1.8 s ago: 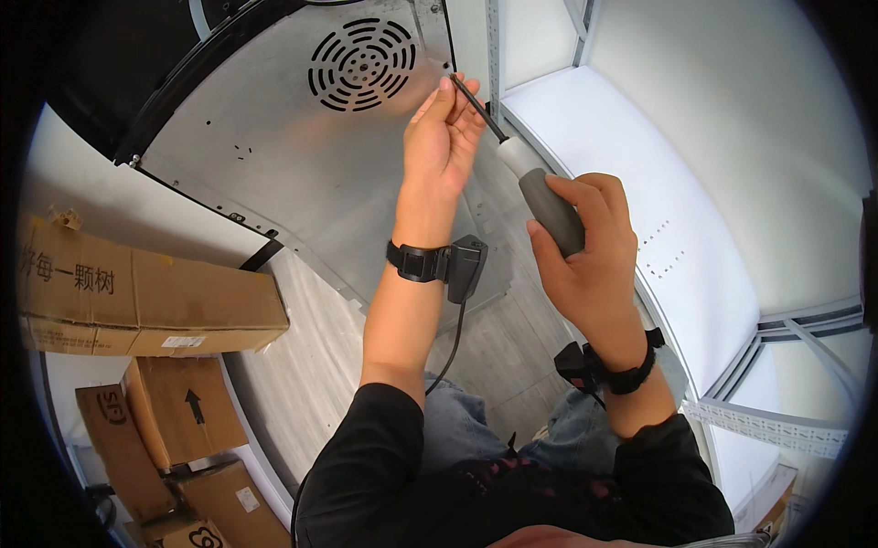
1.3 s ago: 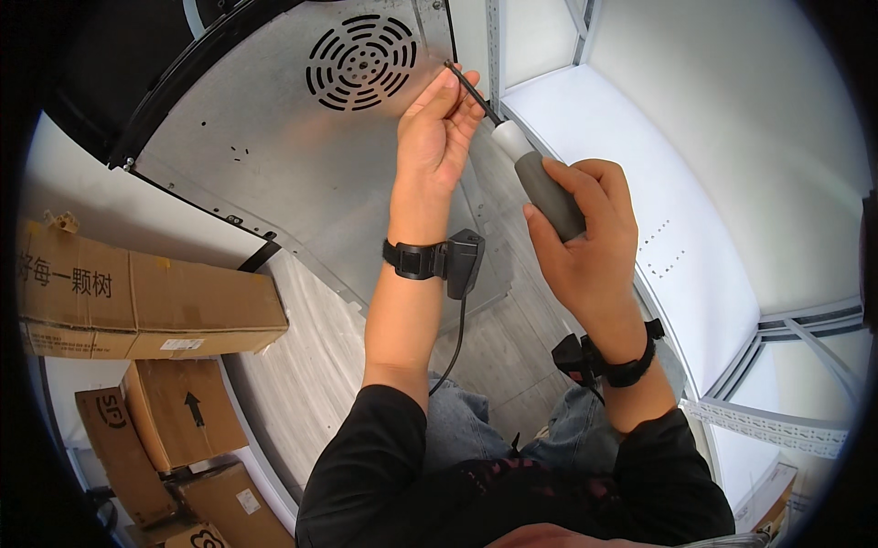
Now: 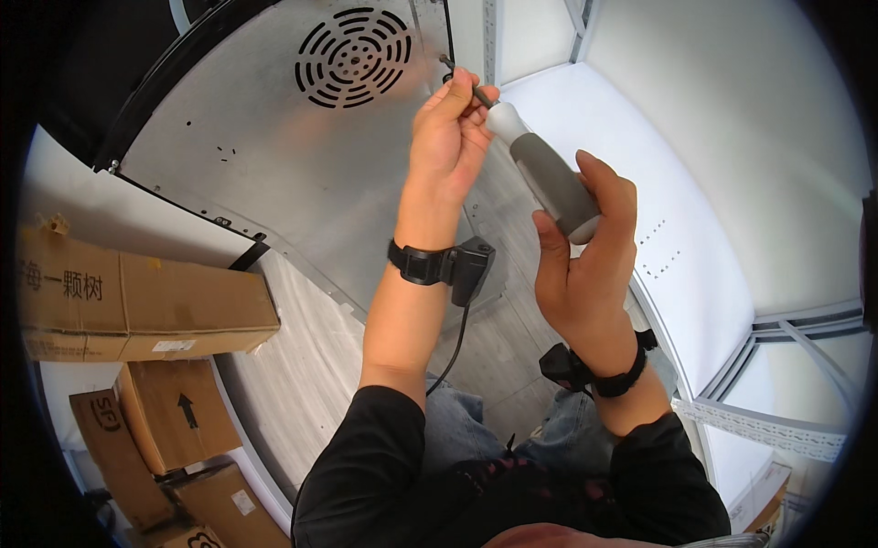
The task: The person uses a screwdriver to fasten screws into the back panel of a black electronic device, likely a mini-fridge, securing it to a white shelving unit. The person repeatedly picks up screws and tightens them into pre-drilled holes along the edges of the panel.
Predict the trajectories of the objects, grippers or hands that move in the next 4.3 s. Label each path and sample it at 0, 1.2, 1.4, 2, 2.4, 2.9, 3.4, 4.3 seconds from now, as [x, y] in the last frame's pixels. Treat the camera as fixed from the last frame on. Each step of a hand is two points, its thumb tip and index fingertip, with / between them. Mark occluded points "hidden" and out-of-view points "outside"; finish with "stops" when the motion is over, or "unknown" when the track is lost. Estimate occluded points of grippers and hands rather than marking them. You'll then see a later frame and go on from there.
gray-handled screwdriver: [508, 125] [511, 129] [513, 129] [551, 142] [670, 202] [684, 280] [678, 281] [594, 210]
small metal screw: [443, 59] [444, 58] [444, 58] [409, 62] stops
small metal screw: hidden hidden hidden hidden hidden [662, 232] [660, 230] [521, 162]
left hand: [454, 77]/[473, 75] [468, 80]/[480, 85] [470, 77]/[481, 74] [512, 93]/[510, 87] [634, 174]/[632, 175] [662, 237]/[659, 229] [661, 229]/[658, 225] [515, 161]/[523, 162]
right hand: [540, 203]/[583, 154] [543, 202]/[588, 155] [542, 205]/[580, 157] [589, 202]/[605, 170] [688, 232]/[687, 222] [685, 298]/[684, 295] [680, 298]/[679, 294] [616, 232]/[613, 214]

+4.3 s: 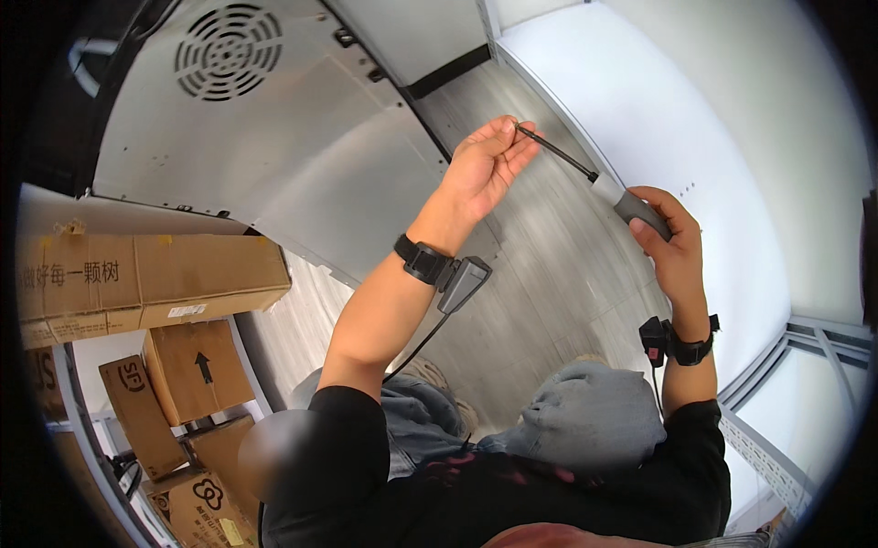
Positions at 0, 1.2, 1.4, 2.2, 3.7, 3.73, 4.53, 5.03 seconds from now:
gray-handled screwdriver: [608, 189] [422, 153] [415, 149] [427, 144] [426, 140] [425, 140] [415, 138] [413, 141]
small metal screw: [516, 125] [400, 68] [398, 68] [365, 74] stops
left hand: [508, 123]/[517, 125] [389, 79]/[399, 76] [386, 78]/[395, 75] [387, 83]/[404, 75] [394, 85]/[408, 83] [393, 85]/[408, 83] [390, 86]/[406, 79] [397, 82]/[401, 93]
right hand: [634, 221]/[633, 196] [435, 214]/[452, 176] [429, 208]/[446, 171] [422, 207]/[450, 168] [430, 180]/[450, 170] [430, 179]/[449, 174] [424, 174]/[423, 193] [426, 183]/[425, 214]

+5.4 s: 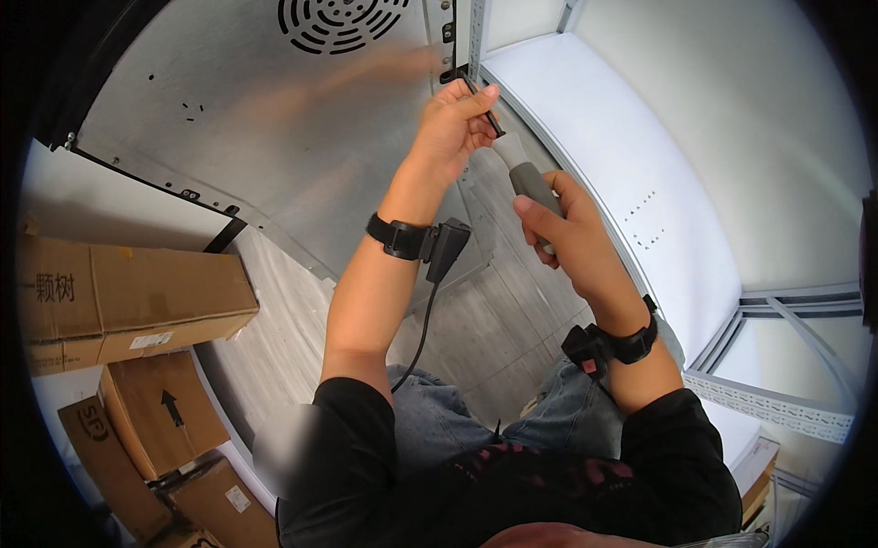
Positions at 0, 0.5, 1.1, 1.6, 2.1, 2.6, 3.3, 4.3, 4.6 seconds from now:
gray-handled screwdriver: [512, 151] [640, 169] [672, 267] [658, 263] [629, 229] [581, 228] [500, 271] [309, 335] [299, 338]
small metal screw: hidden hidden [644, 178] [631, 176] [605, 165] [504, 196] [334, 247] [216, 207] [212, 185]
left hand: [493, 83]/[480, 98] [595, 126]/[592, 147] [635, 206]/[631, 198] [626, 176]/[620, 172] [589, 161]/[592, 166] [477, 186]/[485, 192] [320, 218]/[340, 221] [220, 200]/[244, 194] [221, 189]/[242, 171]
right hand: [520, 197]/[523, 196] [676, 188]/[664, 176] [678, 287]/[675, 278] [664, 283]/[660, 273] [643, 248]/[637, 234] [615, 242]/[597, 223] [562, 299]/[538, 259] [373, 392]/[354, 356] [353, 397]/[345, 368]

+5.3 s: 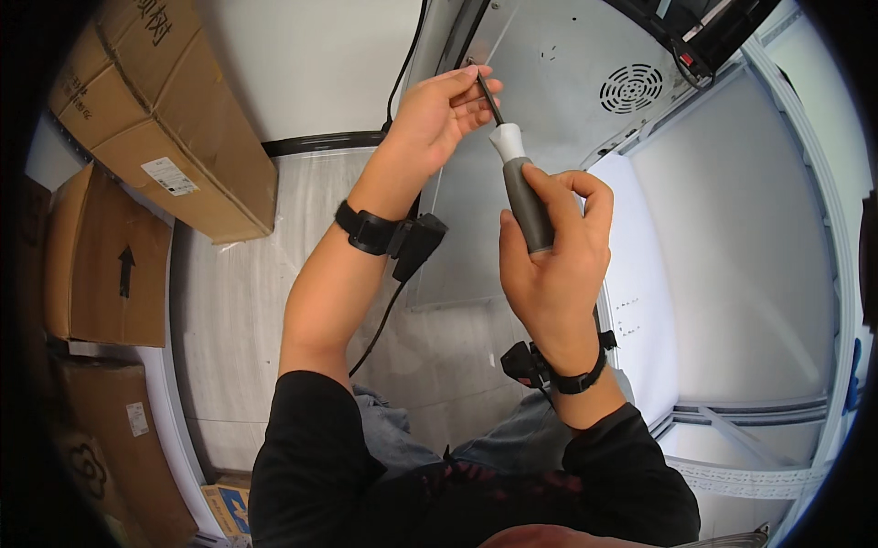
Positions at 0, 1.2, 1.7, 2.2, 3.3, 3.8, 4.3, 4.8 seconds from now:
gray-handled screwdriver: [509, 144] [489, 141] [493, 133] [501, 129] [494, 124] [494, 133] [493, 139] [644, 242]
left hand: [469, 70]/[488, 73] [466, 74]/[482, 81] [469, 72]/[481, 79] [465, 74]/[484, 75] [467, 68]/[477, 80] [464, 77]/[468, 90] [472, 79]/[479, 88] [624, 198]/[616, 202]
right hand: [519, 214]/[536, 172] [481, 236]/[505, 222] [491, 229]/[516, 208] [525, 226]/[530, 203] [505, 217]/[523, 185] [513, 220]/[531, 176] [509, 243]/[542, 218] [666, 291]/[670, 261]

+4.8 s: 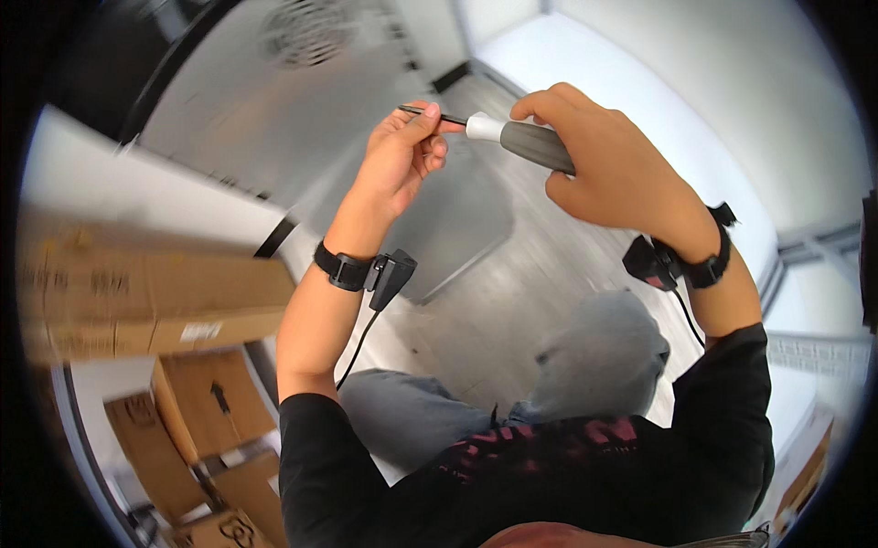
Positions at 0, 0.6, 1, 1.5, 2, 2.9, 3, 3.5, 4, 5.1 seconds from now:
gray-handled screwdriver: [487, 129] [677, 211] [678, 211] [612, 166] [485, 179] [304, 260] [296, 261] [282, 257] [294, 253] [292, 252]
small metal screw: hidden [646, 144] [636, 143] [548, 120] [390, 166] [274, 199] [270, 196] [270, 192] [237, 201] [247, 199]
left hand: [432, 102]/[434, 112] [639, 151]/[632, 144] [635, 146]/[632, 141] [540, 124]/[548, 125] [390, 167]/[398, 169] [277, 201]/[287, 196] [274, 200]/[285, 195] [274, 195]/[284, 191] [271, 200]/[282, 193] [268, 202]/[279, 202]
right hand: [563, 168]/[530, 125] [675, 231]/[680, 229] [677, 231]/[682, 227] [631, 186]/[627, 169] [526, 199]/[514, 169] [321, 302]/[321, 273] [313, 302]/[312, 273] [298, 299]/[296, 270] [293, 308]/[306, 266] [307, 296]/[322, 290]

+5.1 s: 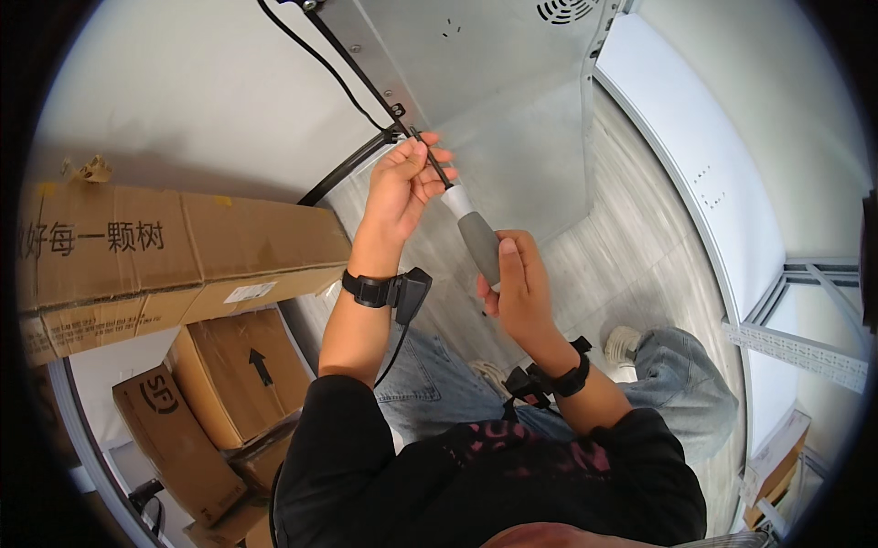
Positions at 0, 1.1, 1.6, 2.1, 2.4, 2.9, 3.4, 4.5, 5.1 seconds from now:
gray-handled screwdriver: [458, 201] [451, 201] [589, 197] [743, 237] [735, 246] [729, 246] [700, 210] [670, 144] [632, 142]
small metal screw: hidden hidden hidden [723, 195] [723, 195] [713, 194] [674, 161] [591, 117] [581, 91]
left hand: [422, 139]/[435, 141] [423, 139]/[429, 125] [547, 145]/[549, 151] [727, 201]/[721, 206] [721, 206]/[717, 201] [712, 194]/[709, 193] [668, 158]/[674, 162] [584, 113]/[592, 117] [578, 91]/[585, 95]
right hand: [490, 253]/[490, 247] [480, 260]/[479, 259] [615, 240]/[627, 213] [753, 259]/[748, 248] [741, 264]/[734, 258] [734, 263]/[729, 255] [713, 228]/[707, 212] [689, 159]/[687, 143] [642, 178]/[649, 156]

